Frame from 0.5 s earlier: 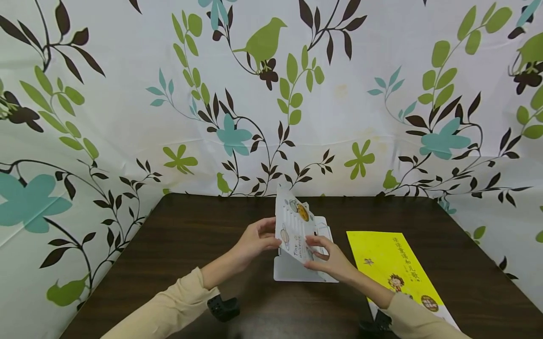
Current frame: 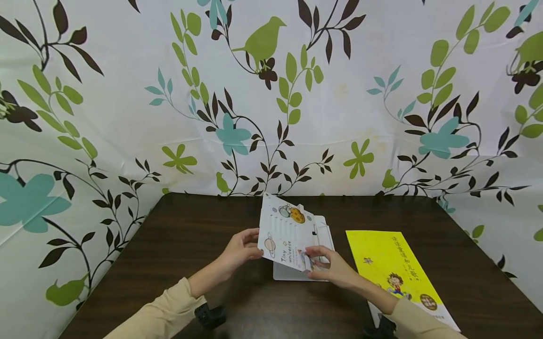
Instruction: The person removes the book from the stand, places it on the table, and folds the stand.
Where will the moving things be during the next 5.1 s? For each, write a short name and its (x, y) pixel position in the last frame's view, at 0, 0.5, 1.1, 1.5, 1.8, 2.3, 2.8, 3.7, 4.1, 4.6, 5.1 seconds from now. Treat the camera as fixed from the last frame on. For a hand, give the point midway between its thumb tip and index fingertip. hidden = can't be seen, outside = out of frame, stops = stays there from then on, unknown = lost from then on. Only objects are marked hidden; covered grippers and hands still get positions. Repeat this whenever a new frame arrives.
left hand: (260, 245) (251, 258) (249, 269) stops
right hand: (305, 265) (305, 270) (305, 272) (305, 265) (317, 248) (325, 257) (325, 259) (324, 259) (322, 260) stops

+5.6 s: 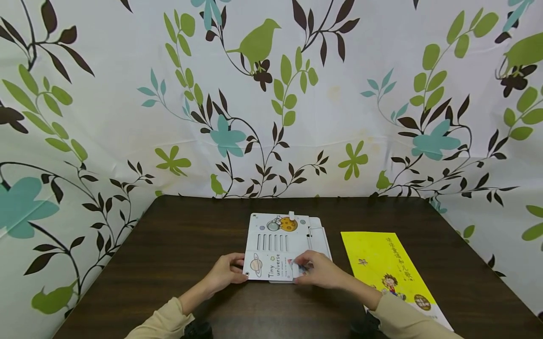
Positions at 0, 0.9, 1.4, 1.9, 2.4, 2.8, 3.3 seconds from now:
right hand: (292, 277) (293, 277) (293, 262) (297, 230) (293, 218) stops

